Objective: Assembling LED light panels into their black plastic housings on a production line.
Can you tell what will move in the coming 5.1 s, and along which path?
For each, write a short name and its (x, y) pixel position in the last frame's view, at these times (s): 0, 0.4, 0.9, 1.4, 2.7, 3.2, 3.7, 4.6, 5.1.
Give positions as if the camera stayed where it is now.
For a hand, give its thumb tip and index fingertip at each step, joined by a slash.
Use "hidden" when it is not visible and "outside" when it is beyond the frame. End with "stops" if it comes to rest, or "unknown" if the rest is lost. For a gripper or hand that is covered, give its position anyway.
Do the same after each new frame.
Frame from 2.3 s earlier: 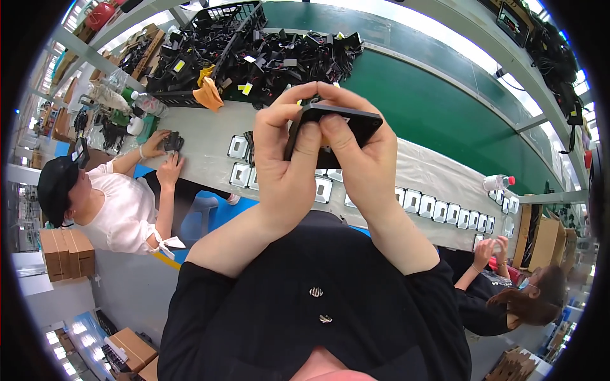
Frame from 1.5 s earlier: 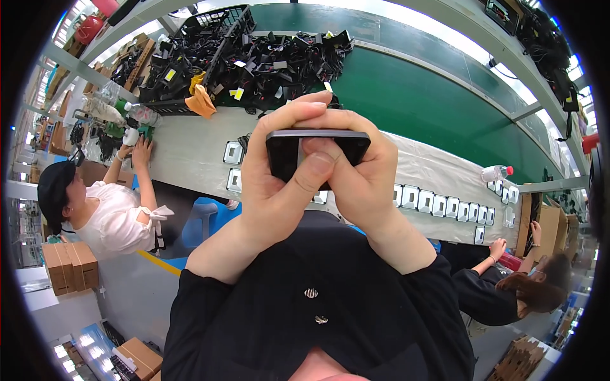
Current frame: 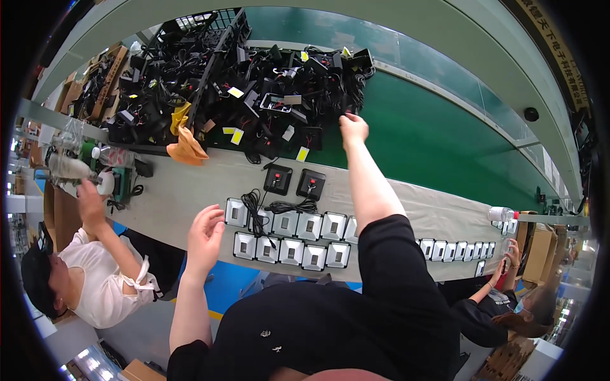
black LED housing with cable: (341, 107) (417, 129) (479, 321) (191, 304) outside outside outside outside outside
left hand: (220, 220)/(221, 208) (280, 230)/(282, 206) (173, 228)/(163, 221) (153, 292)/(194, 258) outside outside outside outside outside
right hand: (340, 118)/(346, 115) (432, 148)/(434, 145) (487, 342)/(488, 335) (234, 337)/(224, 331) outside outside outside outside outside

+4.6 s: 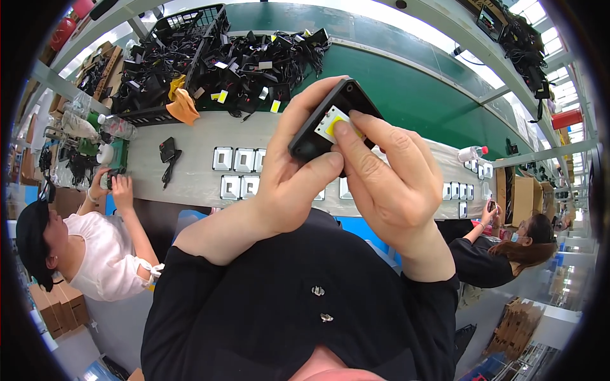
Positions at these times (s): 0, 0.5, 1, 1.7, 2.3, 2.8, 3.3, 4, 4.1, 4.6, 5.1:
black LED housing with cable: (334, 124) (329, 129) (281, 140) (151, 81) (138, 33) hidden hidden hidden hidden hidden hidden
silver reflector panel: (223, 159) (223, 159) (223, 159) (223, 159) (223, 159) (223, 159) (223, 159) (176, 146) (169, 144) (165, 140) (165, 140)
silver reflector panel: (244, 160) (244, 160) (244, 160) (244, 160) (244, 160) (244, 160) (244, 160) (191, 150) (183, 147) (179, 140) (179, 140)
silver reflector panel: (267, 162) (267, 162) (267, 162) (267, 162) (267, 162) (267, 162) (267, 162) (209, 150) (200, 146) (195, 138) (195, 138)
silver reflector panel: (288, 162) (288, 162) (288, 162) (288, 162) (288, 162) (288, 162) (288, 162) (228, 149) (218, 145) (212, 136) (212, 136)
silver reflector panel: (309, 161) (309, 161) (309, 161) (309, 161) (309, 161) (309, 161) (309, 161) (247, 147) (237, 142) (230, 132) (230, 132)
silver reflector panel: (330, 163) (330, 163) (330, 163) (330, 163) (330, 163) (330, 163) (330, 163) (269, 146) (259, 141) (250, 129) (250, 129)
left hand: (340, 160)/(335, 80) (316, 134)/(326, 94) (262, 143)/(255, 109) (157, 78)/(143, 68) (151, 28)/(130, 32) (229, 132)/(223, 115) (234, 153)/(215, 147) (173, 143)/(163, 144) (165, 140)/(156, 141) (191, 162)/(180, 155) (222, 191)/(206, 185)
right hand: (354, 150)/(345, 126) (337, 154)/(328, 133) (285, 137)/(286, 127) (262, 95)/(259, 88) (300, 137)/(303, 125) (382, 177)/(382, 173) (347, 162)/(354, 151) (262, 134)/(275, 129) (249, 128)/(263, 124) (300, 160)/(306, 158) (310, 197)/(319, 186)

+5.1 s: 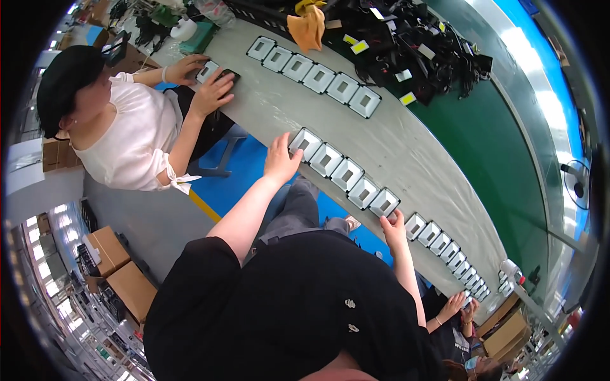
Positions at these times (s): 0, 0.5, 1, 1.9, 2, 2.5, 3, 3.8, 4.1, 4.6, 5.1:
silver reflector panel: (305, 144) (258, 86) (251, 72) stops
silver reflector panel: (326, 159) (276, 97) (270, 82) stops
silver reflector panel: (347, 174) (297, 108) (290, 91) stops
silver reflector panel: (363, 192) (316, 124) (311, 103) stops
silver reflector panel: (384, 203) (341, 134) (335, 112) stops
silver reflector panel: (414, 226) (414, 226) (414, 226) (418, 214) (410, 213) (359, 175) (264, 130) (242, 90) (245, 90) hidden hidden
silver reflector panel: (429, 233) (429, 233) (429, 233) (432, 222) (426, 220) (380, 184) (286, 138) (257, 103) stops
silver reflector panel: (440, 244) (440, 244) (440, 244) (445, 233) (440, 231) (400, 197) (309, 149) (278, 114) stops
silver reflector panel: (450, 251) (450, 251) (450, 251) (455, 243) (452, 241) (416, 209) (332, 159) (298, 126) stops
silver reflector panel: (457, 261) (457, 261) (457, 261) (464, 254) (461, 252) (430, 222) (353, 174) (318, 140) stops
silver reflector panel: (470, 258) (470, 258) (470, 258) (474, 265) (471, 262) (443, 235) (373, 188) (339, 156) stops
silver reflector panel: (476, 264) (476, 264) (476, 264) (480, 271) (478, 268) (454, 244) (392, 198) (359, 170) stops
silver reflector panel: (481, 270) (481, 270) (481, 270) (485, 276) (483, 273) (463, 251) (410, 208) (378, 183) stops
silver reflector panel: (486, 275) (486, 275) (486, 275) (491, 280) (490, 276) (472, 256) (426, 216) (397, 194) stops
silver reflector panel: (466, 289) (466, 289) (466, 289) (466, 289) (466, 289) (466, 289) (466, 289) (466, 289) (466, 289) (474, 287) (477, 277)
silver reflector panel: hidden hidden (470, 292) (470, 292) (470, 292) (470, 292) (470, 292) (470, 292) (470, 292) (479, 294) (482, 283)
left hand: (299, 151)/(285, 131) (255, 88)/(241, 78) (278, 78)/(260, 64) (435, 236)/(442, 214) (433, 236)/(439, 213) (376, 195)/(372, 169) (268, 135)/(255, 118) (250, 93)/(239, 83) (265, 96)/(249, 80) (443, 214)/(452, 198) (469, 274)/(479, 266)
right hand: (381, 216)/(394, 208) (335, 141)/(351, 134) (388, 149)/(399, 142) (483, 271)/(486, 275) (482, 270)/(485, 274) (463, 254)/(471, 256) (411, 218)/(429, 216) (385, 187)/(403, 189) (423, 213)/(434, 214) (473, 292)/(481, 299) (476, 286)/(485, 292)

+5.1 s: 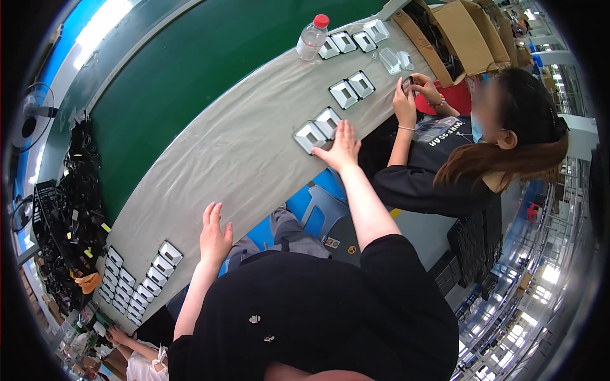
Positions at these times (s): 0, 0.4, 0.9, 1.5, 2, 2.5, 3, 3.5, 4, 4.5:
black LED housing with cable: hidden hidden hidden hidden (97, 244) (95, 232) (63, 231) (98, 370) outside outside
silver reflector panel: (310, 137) (295, 127) (290, 134) (184, 211) (140, 270) (138, 276) stops
silver reflector panel: (329, 123) (317, 114) (311, 122) (201, 200) (144, 260) (142, 265) stops
silver reflector panel: (344, 94) (345, 95) (333, 108) (225, 176) (151, 243) (145, 250) stops
silver reflector panel: (361, 85) (360, 83) (350, 97) (244, 161) (157, 227) (155, 233) stops
left hand: (230, 225)/(221, 204) (224, 234)/(215, 215) (215, 258)/(205, 244) (177, 315)/(168, 306) (157, 342)/(150, 337) (159, 346)/(153, 342) (130, 333)/(126, 327) outside/(81, 365) outside outside
right hand: (315, 150)/(345, 120) (348, 81)/(369, 72) (344, 93)/(356, 88) (217, 185)/(231, 172) (133, 257)/(140, 245) (90, 234)/(92, 227) (62, 235)/(66, 236) (93, 374)/(84, 367) outside outside

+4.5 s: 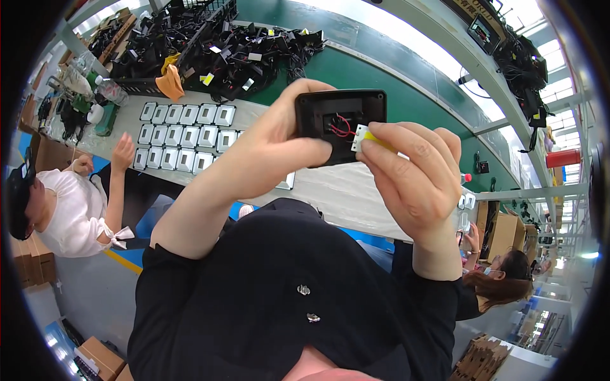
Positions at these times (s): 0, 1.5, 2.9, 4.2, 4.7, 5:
black LED housing with cable: (340, 127) (367, 146) hidden hidden hidden hidden
black LED housing with cable: hidden hidden hidden (384, 155) (410, 146) (434, 155)
left hand: (330, 149)/(342, 96) (371, 149)/(370, 111) (198, 33)/(188, 29) (360, 189)/(360, 185) (407, 130)/(407, 133) (433, 141)/(430, 140)
right hand: (372, 159)/(374, 146) (413, 167)/(414, 141) (290, 76)/(305, 66) (379, 158)/(391, 154) (419, 164)/(419, 148) (460, 156)/(454, 143)

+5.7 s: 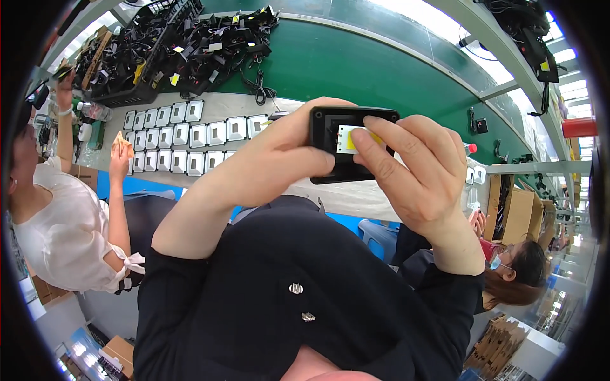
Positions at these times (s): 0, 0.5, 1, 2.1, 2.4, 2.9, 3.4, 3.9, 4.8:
black LED housing with cable: (354, 144) (358, 162) (361, 170) (369, 180) (356, 177) (196, 11) (159, 10) hidden hidden
black LED housing with cable: (278, 116) (278, 116) (278, 116) hidden hidden hidden hidden hidden (264, 97)
left hand: (326, 165)/(353, 109) (326, 193)/(359, 128) (333, 209)/(360, 132) (355, 223)/(371, 141) (344, 175)/(353, 145) (183, 34)/(181, 7) (153, 24)/(150, 6) (127, 108)/(135, 103) (186, 114)/(192, 111)
right hand: (380, 156)/(375, 134) (372, 177)/(365, 158) (378, 188)/(364, 165) (370, 172)/(371, 145) (362, 170)/(363, 147) (350, 89)/(344, 69) (161, 43)/(171, 22) (112, 49)/(122, 53) (273, 96)/(283, 86)

